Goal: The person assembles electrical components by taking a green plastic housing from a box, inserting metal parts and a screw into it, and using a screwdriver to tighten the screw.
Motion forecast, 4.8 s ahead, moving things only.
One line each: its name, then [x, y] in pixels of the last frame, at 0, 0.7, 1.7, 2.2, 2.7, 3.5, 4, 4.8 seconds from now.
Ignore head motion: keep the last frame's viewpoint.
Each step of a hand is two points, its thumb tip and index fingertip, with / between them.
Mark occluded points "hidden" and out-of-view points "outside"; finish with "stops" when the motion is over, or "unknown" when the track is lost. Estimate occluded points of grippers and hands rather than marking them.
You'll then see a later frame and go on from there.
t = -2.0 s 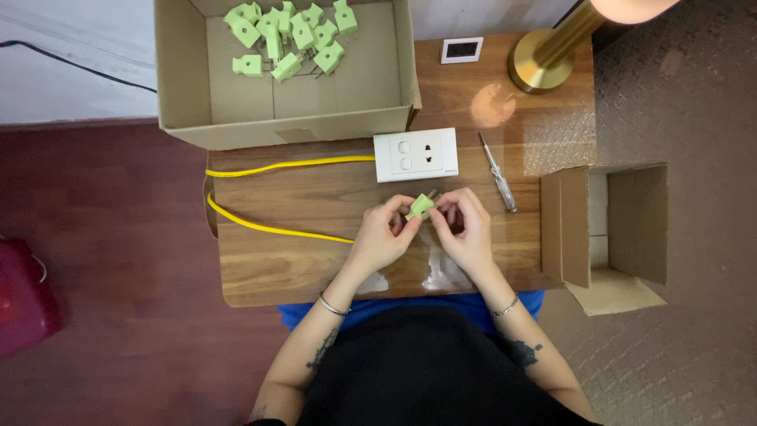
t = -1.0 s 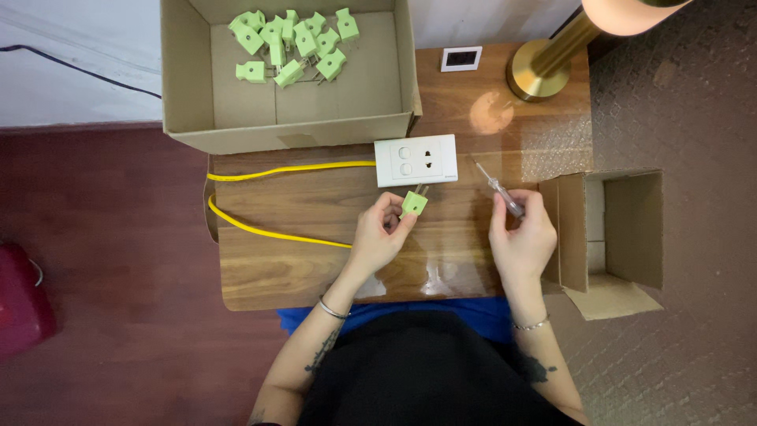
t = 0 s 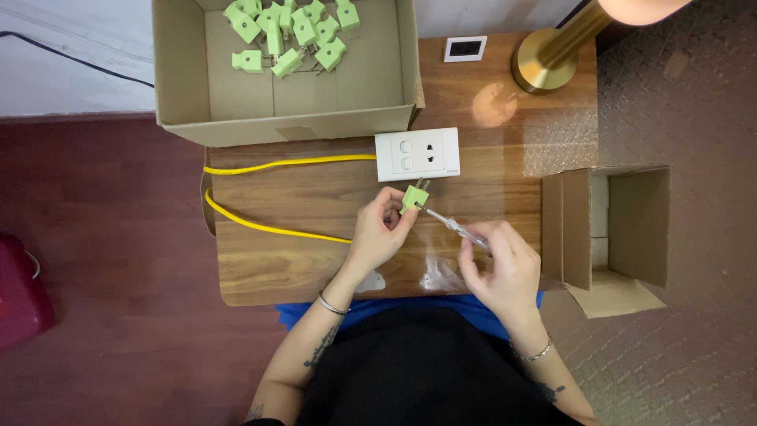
right hand: [468, 240]/[467, 233] [463, 242]/[462, 232] [459, 234]/[464, 212] stops

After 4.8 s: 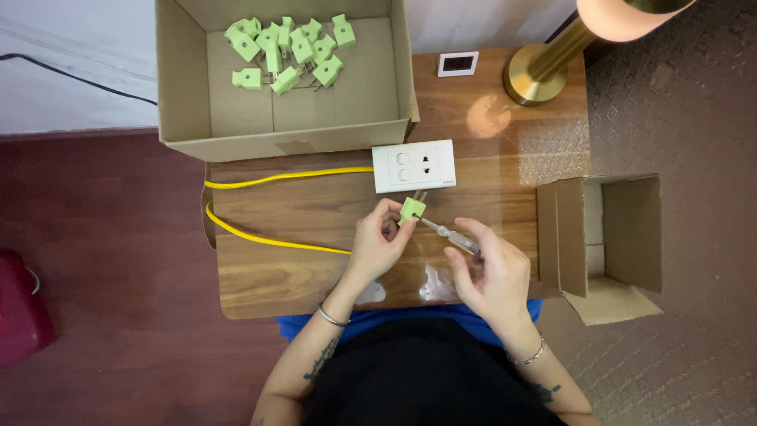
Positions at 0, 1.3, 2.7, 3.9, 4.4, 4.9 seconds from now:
right hand: [456, 248]/[458, 227] [457, 252]/[457, 242] [443, 244]/[451, 245] [454, 247]/[457, 244] stops

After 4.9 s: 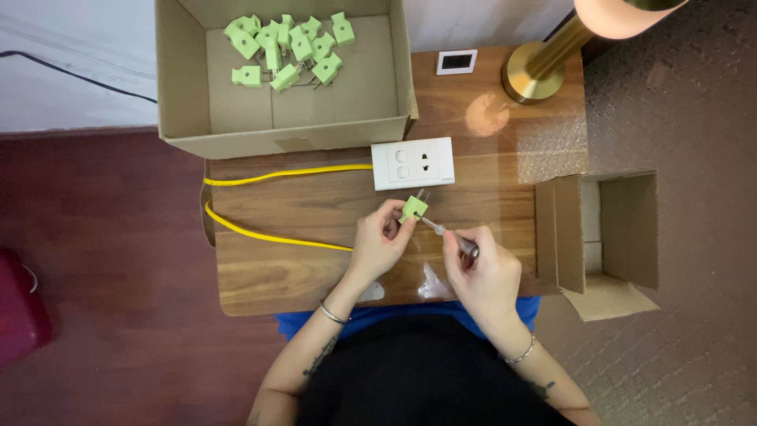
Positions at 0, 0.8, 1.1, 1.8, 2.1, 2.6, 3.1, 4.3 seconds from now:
light green two-prong plug: [414, 208] [413, 207] [414, 208] [416, 208] [426, 213] [436, 187] [448, 158] [432, 158]
clear-handled screwdriver: [446, 234] [495, 182] stops
yellow electrical cable: [277, 239] [277, 239] [277, 239] [277, 239] [282, 235] [299, 223] [315, 187] [307, 182]
left hand: [408, 221]/[409, 211] [409, 220]/[408, 210] [410, 220]/[409, 210] [411, 222]/[409, 210] [418, 226]/[417, 213] [417, 220]/[420, 202] [402, 198]/[389, 188] [414, 182]/[386, 149]
right hand: [450, 237]/[460, 240] [491, 197]/[504, 203] [487, 195]/[499, 201] [487, 201]/[500, 194] [442, 224]/[441, 216] [432, 210]/[420, 201] [446, 163]/[450, 150] [425, 165]/[433, 150]

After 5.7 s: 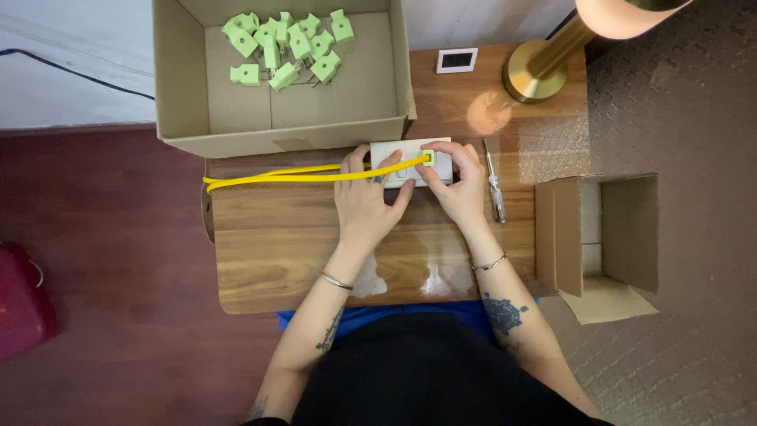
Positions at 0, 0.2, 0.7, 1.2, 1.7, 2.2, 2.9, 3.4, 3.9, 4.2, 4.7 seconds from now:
left hand: [410, 181]/[398, 153] [411, 181]/[397, 155] [406, 175]/[386, 152] [400, 166]/[380, 158] [399, 166]/[380, 158] [397, 166]/[381, 159] [408, 182]/[388, 150] stops

